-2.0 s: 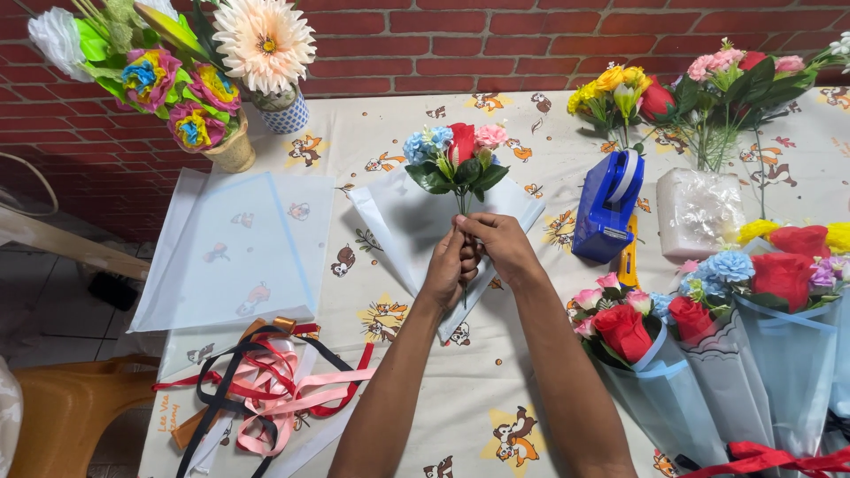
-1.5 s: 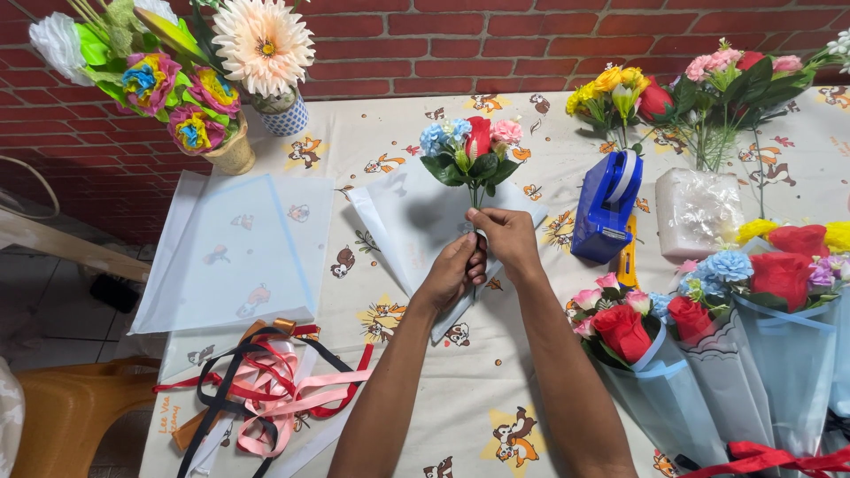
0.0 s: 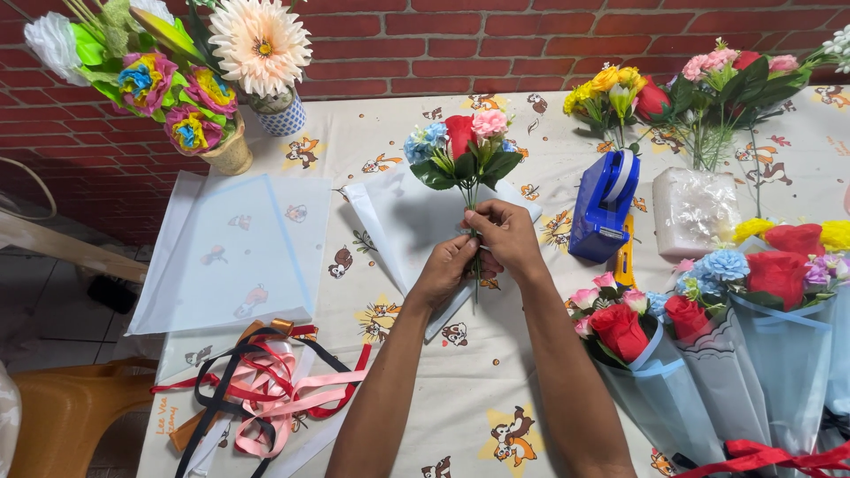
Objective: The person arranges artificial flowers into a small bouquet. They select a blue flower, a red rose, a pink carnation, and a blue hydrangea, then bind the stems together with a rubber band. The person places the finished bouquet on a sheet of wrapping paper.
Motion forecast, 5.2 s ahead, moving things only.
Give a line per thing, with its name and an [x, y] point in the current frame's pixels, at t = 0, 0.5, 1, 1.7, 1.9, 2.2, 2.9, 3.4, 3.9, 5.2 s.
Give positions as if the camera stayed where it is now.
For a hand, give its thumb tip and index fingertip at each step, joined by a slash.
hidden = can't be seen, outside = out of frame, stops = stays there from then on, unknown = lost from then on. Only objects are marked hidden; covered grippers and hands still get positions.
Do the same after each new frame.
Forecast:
small bouquet of red, pink and blue artificial flowers: [466, 161] [467, 158] [477, 154] [472, 155] [477, 156] [481, 155] [487, 145] [522, 137] [455, 149] [440, 179]
folded pale blue wrapping paper: [434, 239] [434, 239] [434, 239] [434, 239] [434, 239] [434, 239] [434, 239] [437, 236] [455, 252] [455, 254]
left hand: [484, 240]/[495, 244] [478, 238]/[488, 246] [487, 245]/[495, 253] [479, 240]/[488, 248] [485, 242]/[496, 250] [491, 246]/[500, 253] [494, 254]/[507, 257] [429, 253]/[443, 237] [492, 301]/[460, 250] [444, 268]/[431, 246]
right hand: [461, 219]/[461, 218] [466, 212]/[463, 214] [477, 207]/[477, 210] [470, 206]/[470, 200] [477, 201]/[476, 205] [478, 199]/[477, 202] [478, 212]/[478, 208] [505, 198]/[505, 195] [456, 213]/[455, 208] [448, 230]/[451, 221]

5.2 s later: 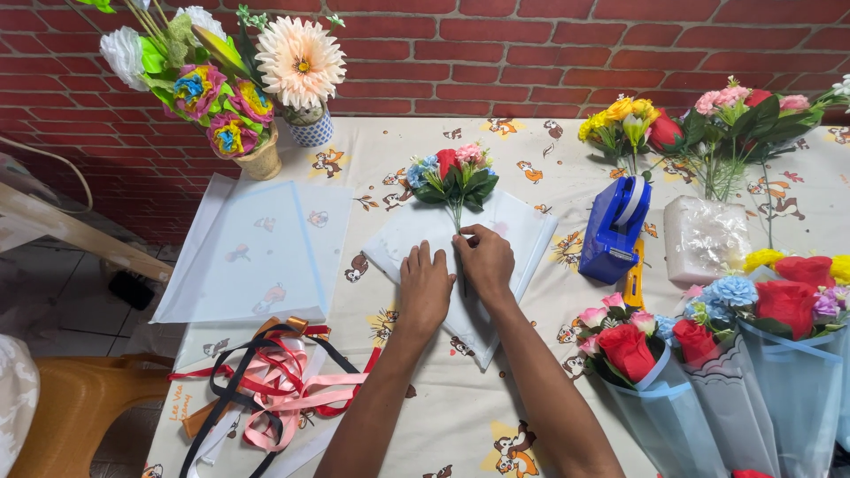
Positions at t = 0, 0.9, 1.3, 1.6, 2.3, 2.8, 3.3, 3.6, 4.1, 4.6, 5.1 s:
left hand: [454, 275]/[442, 254] [450, 238]/[450, 214] [456, 240]/[461, 226] [458, 246]/[461, 225] [463, 247]/[458, 233] [458, 243]/[458, 243] [462, 244]/[461, 242] [460, 241]/[460, 240] [467, 241]/[461, 245] [460, 240]/[460, 240] [458, 244]/[443, 234]
right hand: [459, 239]/[463, 231] [459, 243]/[464, 239] [460, 250]/[461, 244] [460, 262]/[467, 246] [465, 261]/[472, 249] [455, 259]/[472, 252] [466, 256]/[472, 242] [464, 258]/[470, 249] [461, 260]/[471, 252] stops

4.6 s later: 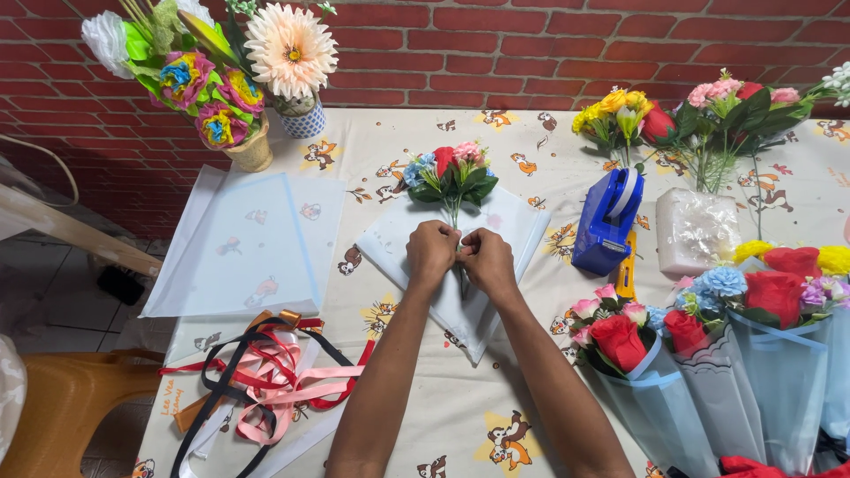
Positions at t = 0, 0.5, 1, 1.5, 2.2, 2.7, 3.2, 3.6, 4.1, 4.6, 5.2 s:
left hand: [454, 234]/[454, 235] [452, 238]/[437, 229] [454, 239]/[438, 226] [457, 245]/[448, 229] [460, 239]/[458, 219] [458, 244]/[459, 226] [460, 260]/[457, 229] [464, 264]/[459, 226] stops
right hand: [456, 257]/[464, 246] [454, 260]/[460, 250] [458, 258]/[462, 252] [456, 260]/[462, 256] [458, 257]/[462, 256] [460, 265]/[460, 259] [465, 270]/[468, 266] [464, 283]/[468, 273] [532, 233]/[539, 247] [612, 220]/[616, 228] [620, 228]/[613, 239]

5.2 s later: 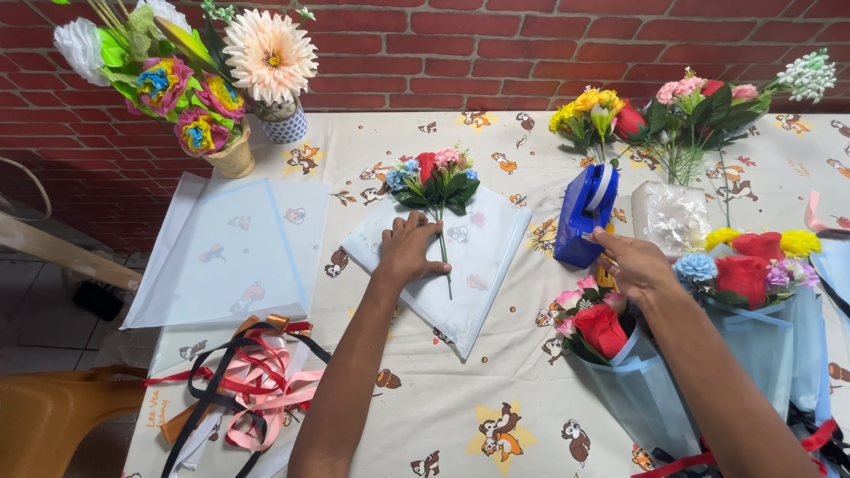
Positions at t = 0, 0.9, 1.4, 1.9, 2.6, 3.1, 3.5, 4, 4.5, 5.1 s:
left hand: [449, 270]/[441, 230] [450, 269]/[442, 229] [451, 271]/[442, 229] [444, 271]/[442, 230] [444, 273]/[438, 239] [448, 274]/[438, 239] [448, 274]/[440, 232] [447, 274]/[441, 231] [448, 271]/[440, 229] [436, 254]/[438, 230]
right hand: [594, 226]/[588, 237] [594, 263]/[593, 265] [543, 269]/[535, 270] [445, 252]/[442, 235] [436, 256]/[443, 232] [435, 260]/[448, 231] [442, 259]/[459, 226] [446, 253]/[459, 235] [464, 244]/[470, 220] [452, 256]/[466, 242]

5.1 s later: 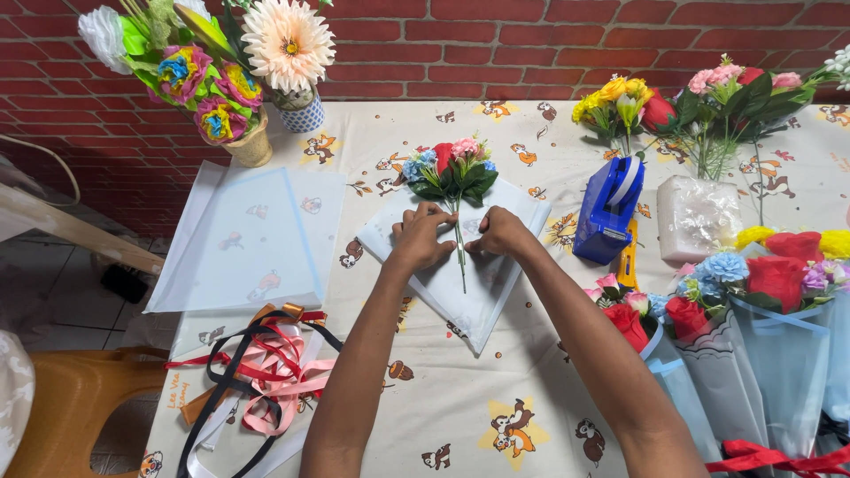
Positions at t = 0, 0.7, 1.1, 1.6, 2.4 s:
left hand: [452, 245]/[455, 221] [449, 249]/[443, 220] stops
right hand: [468, 247]/[483, 234] [459, 250]/[469, 239] [457, 252]/[463, 246] [462, 249]/[467, 241] [464, 246]/[469, 239]

